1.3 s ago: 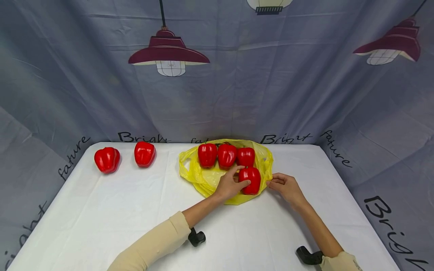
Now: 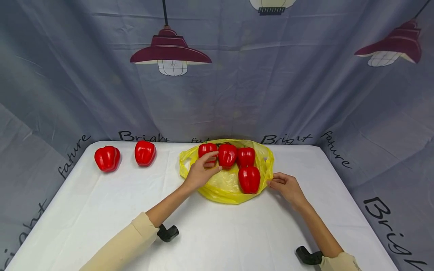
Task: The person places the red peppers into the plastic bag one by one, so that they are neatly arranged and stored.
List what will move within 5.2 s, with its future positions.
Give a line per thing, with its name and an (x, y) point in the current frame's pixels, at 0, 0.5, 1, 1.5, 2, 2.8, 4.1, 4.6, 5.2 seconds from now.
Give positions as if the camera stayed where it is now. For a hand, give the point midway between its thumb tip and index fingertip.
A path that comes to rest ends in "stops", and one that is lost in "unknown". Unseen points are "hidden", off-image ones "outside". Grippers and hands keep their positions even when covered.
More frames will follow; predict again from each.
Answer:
red bell pepper: (145, 153) (145, 153) (145, 153) (145, 153) (145, 153) (145, 153) (196, 161) (220, 172) (228, 178)
left hand: (225, 160) (188, 143) (154, 136) (146, 142) (147, 145) (146, 146) (199, 154) (223, 166) (231, 172)

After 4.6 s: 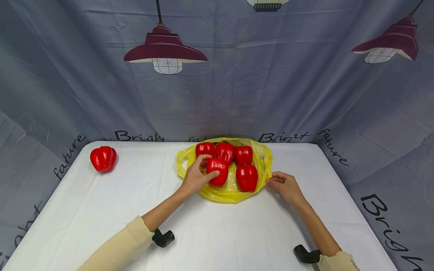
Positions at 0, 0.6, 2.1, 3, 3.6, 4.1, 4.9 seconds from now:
red bell pepper: (217, 172) (225, 177) stops
left hand: (220, 165) (228, 171) (229, 171) (208, 161) (162, 144) (125, 139) (100, 147)

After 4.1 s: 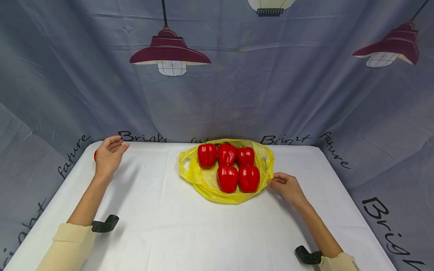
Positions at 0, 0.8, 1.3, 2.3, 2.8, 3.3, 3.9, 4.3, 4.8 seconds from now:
red bell pepper: (107, 158) (107, 158) (107, 158) (107, 158) (113, 157) (137, 151) (178, 159) (195, 165) (205, 169)
left hand: (129, 139) (104, 147) (103, 150) (106, 152) (112, 150) (135, 145) (177, 153) (197, 159) (207, 164)

